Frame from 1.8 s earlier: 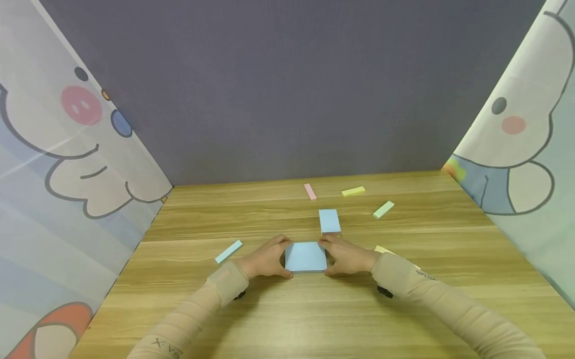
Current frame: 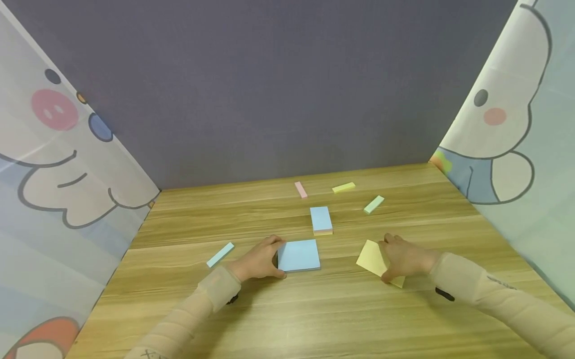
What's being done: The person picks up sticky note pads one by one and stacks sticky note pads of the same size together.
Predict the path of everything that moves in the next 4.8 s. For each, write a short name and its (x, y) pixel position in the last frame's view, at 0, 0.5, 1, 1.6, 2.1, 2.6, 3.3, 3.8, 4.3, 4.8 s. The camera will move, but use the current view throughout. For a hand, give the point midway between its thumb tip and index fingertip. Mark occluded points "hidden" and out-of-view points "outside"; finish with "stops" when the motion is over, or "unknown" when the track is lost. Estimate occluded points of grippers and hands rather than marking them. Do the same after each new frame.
large yellow sticky note pad: (382, 264) (374, 260) (371, 257) (366, 253) (357, 246) (346, 242) (320, 243) (309, 252) (300, 257) (297, 258)
right hand: (384, 268) (376, 265) (372, 260) (367, 255) (360, 250) (349, 244) (323, 246) (313, 253) (305, 261) (302, 263)

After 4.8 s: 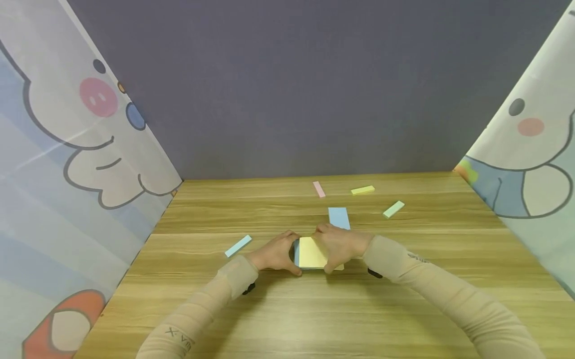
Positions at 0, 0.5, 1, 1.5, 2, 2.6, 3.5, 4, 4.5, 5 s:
left hand: (301, 259) (301, 260) (301, 261) (301, 262) (302, 262) (302, 262) (301, 262) (302, 262) (303, 259) (323, 248)
right hand: (319, 261) (315, 262) (312, 262) (313, 262) (313, 262) (314, 261) (319, 262) (320, 263) (321, 261) (351, 241)

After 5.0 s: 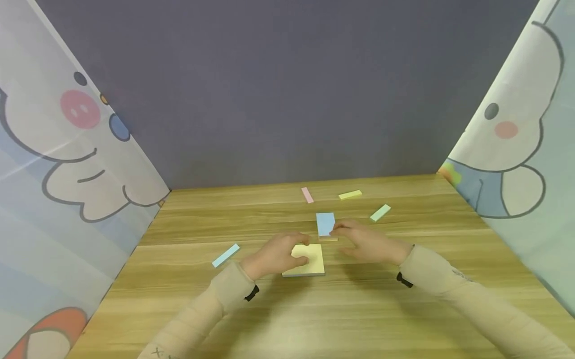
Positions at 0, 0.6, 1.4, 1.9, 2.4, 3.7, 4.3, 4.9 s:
narrow green sticky note pad: (380, 212) (380, 212) (382, 212) (380, 213) (375, 216) (367, 224) (363, 229) (362, 230)
left hand: (310, 255) (371, 244) (375, 230) (372, 230) (364, 224) (356, 229) (352, 231) (351, 232)
right hand: (336, 247) (392, 212) (395, 206) (392, 210) (389, 214) (376, 227) (374, 233) (372, 234)

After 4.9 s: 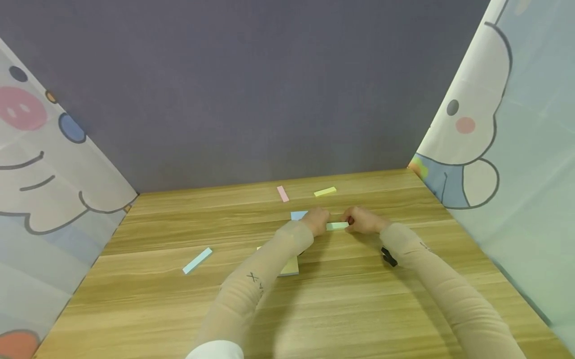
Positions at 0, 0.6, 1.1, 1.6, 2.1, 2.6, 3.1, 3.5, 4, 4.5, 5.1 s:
narrow blue sticky note pad: (198, 260) (198, 260) (198, 260) (198, 260) (198, 262) (198, 261) (200, 262) (201, 262) (207, 256) (219, 246) (240, 232)
left hand: (325, 230) (327, 228) (297, 217) (211, 242) (187, 272) (185, 275) (186, 276) (186, 276) (190, 268) (204, 255) (226, 240)

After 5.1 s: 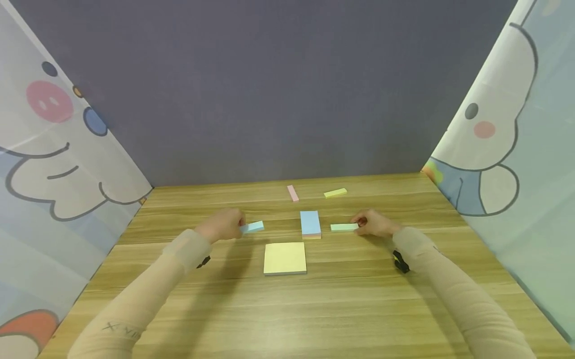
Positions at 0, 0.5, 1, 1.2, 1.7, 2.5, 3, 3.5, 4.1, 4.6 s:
narrow blue sticky note pad: (250, 228) (271, 224) (290, 220) (295, 220) (313, 217) (327, 219) (341, 221) (346, 223) stops
left hand: (236, 236) (258, 231) (276, 228) (283, 228) (294, 222) (312, 225) (331, 229) (335, 228) stops

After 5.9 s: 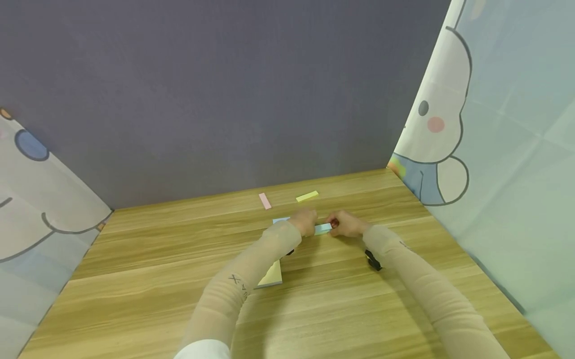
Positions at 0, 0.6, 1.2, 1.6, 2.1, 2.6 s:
left hand: (313, 234) (313, 233) (312, 233) (311, 233) (311, 233) (305, 220)

